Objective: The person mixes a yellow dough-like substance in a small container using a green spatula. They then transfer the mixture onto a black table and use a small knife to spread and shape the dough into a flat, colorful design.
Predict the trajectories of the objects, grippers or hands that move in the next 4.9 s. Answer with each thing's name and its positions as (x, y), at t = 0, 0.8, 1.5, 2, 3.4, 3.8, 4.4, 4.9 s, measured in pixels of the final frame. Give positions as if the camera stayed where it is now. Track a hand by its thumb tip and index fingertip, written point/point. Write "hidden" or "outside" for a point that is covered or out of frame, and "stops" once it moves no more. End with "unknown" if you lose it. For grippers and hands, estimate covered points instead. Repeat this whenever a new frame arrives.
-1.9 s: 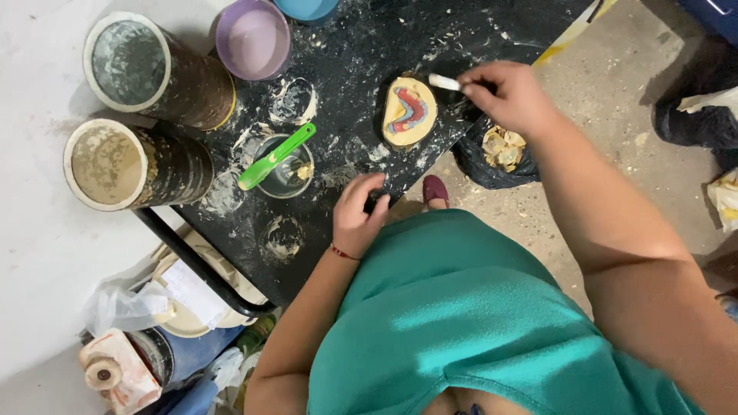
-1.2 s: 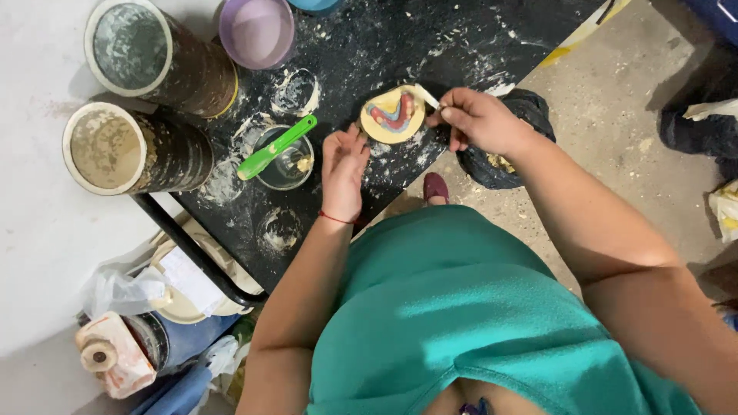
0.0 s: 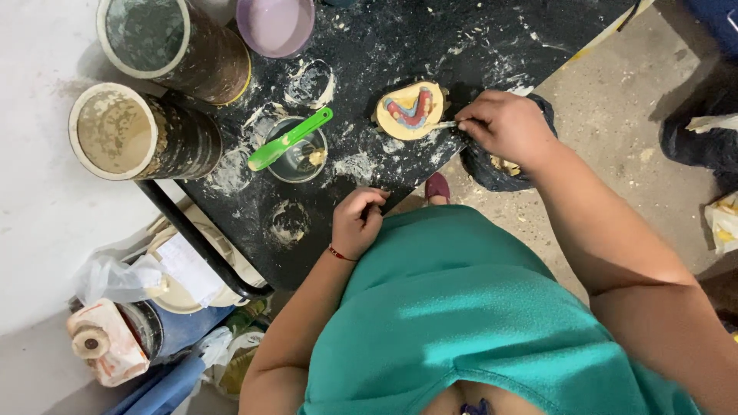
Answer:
small metal knife: (452, 123) (465, 103) (328, 144) hidden (469, 99) (457, 90) (458, 97) (457, 81)
left hand: (376, 205)/(383, 204) (372, 203)/(383, 203) (328, 180)/(274, 126) (325, 172)/(270, 120) (420, 191)/(410, 167) (423, 180)/(416, 166) (422, 178)/(420, 170) (425, 179)/(421, 170)
right hand: (462, 126)/(464, 120) (477, 101)/(475, 95) (350, 136)/(333, 132) (349, 144)/(344, 147) (483, 97)/(479, 89) (463, 90)/(463, 84) (468, 90)/(465, 89) (466, 74)/(463, 71)

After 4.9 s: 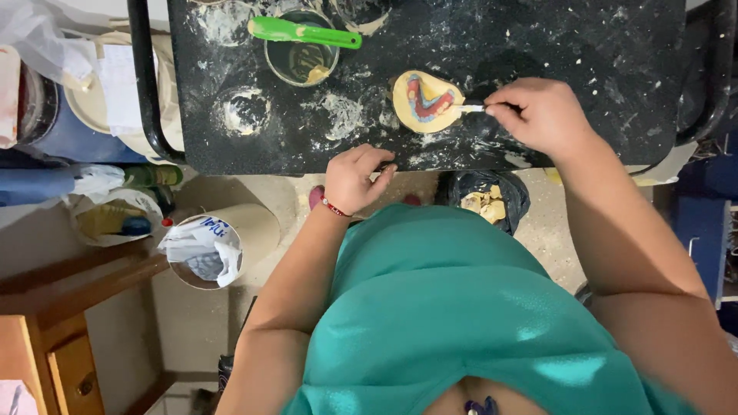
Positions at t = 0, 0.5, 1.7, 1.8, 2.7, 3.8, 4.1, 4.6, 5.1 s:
small metal knife: (479, 108) (470, 115) (487, 106) (492, 97) (446, 111) (390, 39) (482, 95) (453, 130) (477, 112)
left hand: (391, 167)/(393, 157) (392, 165)/(390, 159) (391, 166)/(390, 161) (391, 166)/(389, 160) (338, 125)/(334, 101) (346, 59)/outside (382, 127)/(366, 82) (389, 170)/(389, 157) (389, 168)/(389, 160)
right hand: (489, 109)/(490, 104) (483, 112)/(477, 108) (499, 105)/(498, 100) (505, 98)/(503, 92) (451, 120)/(451, 112) (403, 33)/(400, 37) (489, 110)/(487, 96) (463, 137)/(460, 131) (485, 119)/(482, 112)

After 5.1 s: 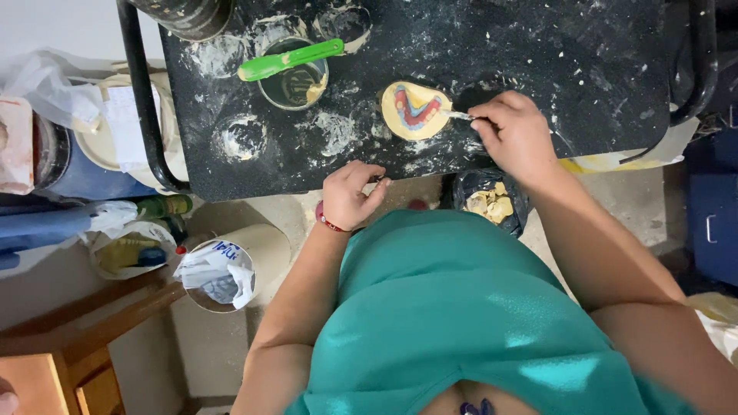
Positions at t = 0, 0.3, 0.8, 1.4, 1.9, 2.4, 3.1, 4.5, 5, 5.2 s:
small metal knife: (466, 116) (467, 114) (472, 110) (469, 124) (470, 137) (422, 113) (466, 90) (477, 125) (477, 113) (488, 120)
left hand: (385, 179)/(384, 172) (385, 180)/(385, 172) (385, 179)/(385, 172) (400, 145)/(410, 60) (433, 147)/(409, 77) (339, 119)/(283, 62) (358, 122)/(312, 54) (378, 175)/(374, 153) (376, 169)/(369, 147) (403, 157)/(372, 101)
right hand: (474, 122)/(471, 116) (478, 118)/(474, 111) (479, 120)/(477, 111) (476, 133)/(472, 123) (479, 143)/(474, 135) (429, 121)/(424, 108) (472, 113)/(476, 93) (484, 140)/(484, 128) (491, 127)/(486, 111) (490, 136)/(487, 140)

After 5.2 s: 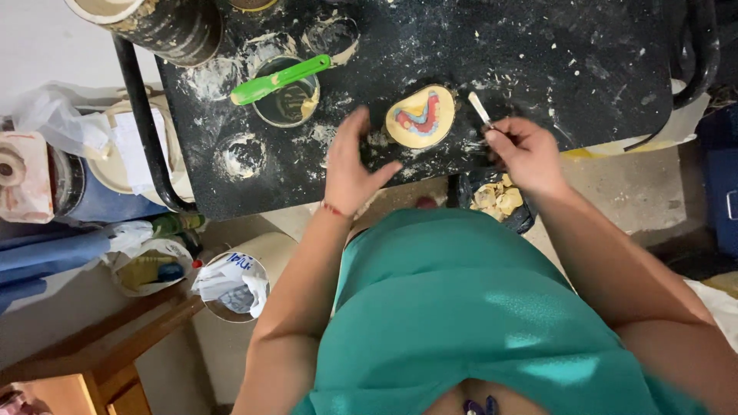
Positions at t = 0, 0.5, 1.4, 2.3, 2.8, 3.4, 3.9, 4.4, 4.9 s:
small metal knife: (485, 119) (476, 101) (464, 129) (469, 133) (476, 129) (474, 128) (484, 146) (470, 146) (477, 145)
yellow plaster dental mold with pink and blue arch: (421, 116) (415, 117) (420, 123) (423, 124) (423, 123) (425, 124) (439, 126) stops
left hand: (402, 163)/(366, 110) (431, 200)/(371, 113) (400, 146)/(418, 82) (415, 158)/(401, 93) (406, 159)/(397, 96) (411, 159)/(394, 96) (438, 160)/(408, 107) (430, 171)/(401, 115) (399, 191)/(395, 163)
right hand: (489, 135)/(486, 139) (477, 90)/(466, 99) (484, 139)/(470, 124) (492, 140)/(477, 130) (494, 136)/(485, 127) (491, 138)/(480, 123) (493, 164)/(489, 146) (478, 160)/(471, 146) (496, 165)/(489, 151)

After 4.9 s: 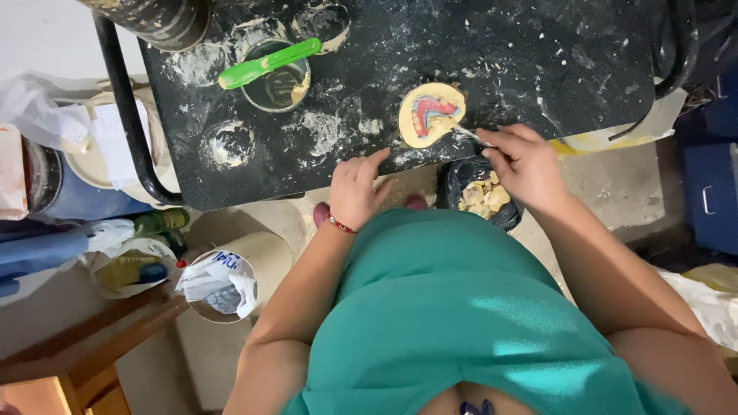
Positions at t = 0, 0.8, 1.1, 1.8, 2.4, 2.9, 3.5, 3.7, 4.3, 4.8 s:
left hand: (390, 180)/(387, 151) (390, 177)/(389, 155) (390, 177)/(389, 155) (390, 178)/(389, 157) (390, 177)/(389, 157) (388, 178)/(389, 156) (387, 180)/(390, 156) (388, 178)/(390, 156) (296, 132)/(249, 53) (289, 111)/(250, 34)
right hand: (487, 152)/(480, 138) (488, 143)/(483, 137) (471, 136)/(468, 132) (474, 133)/(470, 129) (472, 145)/(467, 135) (483, 138)/(481, 129) (470, 136)/(466, 127) (475, 130)/(471, 122) (327, 73)/(319, 72) (331, 90)/(326, 99)

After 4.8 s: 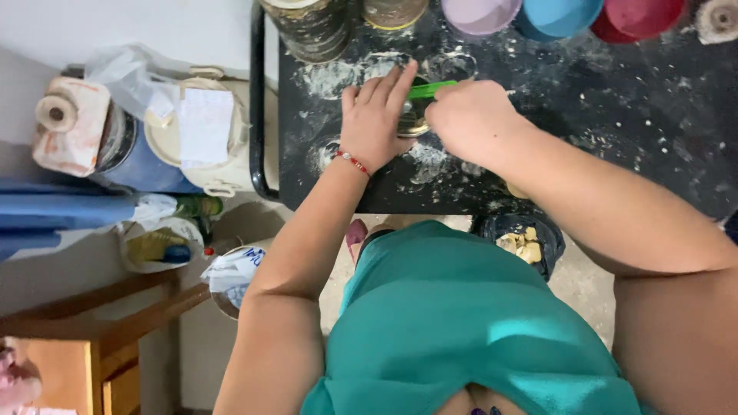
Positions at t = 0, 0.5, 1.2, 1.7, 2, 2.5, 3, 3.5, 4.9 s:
small metal knife: hidden (525, 144) (555, 186) stops
left hand: (405, 136)/(411, 65) (427, 169)/(427, 122) (471, 211)/(483, 194) stops
right hand: (463, 128)/(457, 135) (545, 156)/(543, 146) (565, 202)/(563, 193) (563, 200)/(561, 191) (568, 196)/(564, 186) (569, 198)/(567, 191) (567, 194)/(564, 186) (566, 195)/(563, 188) (565, 193)/(560, 181)

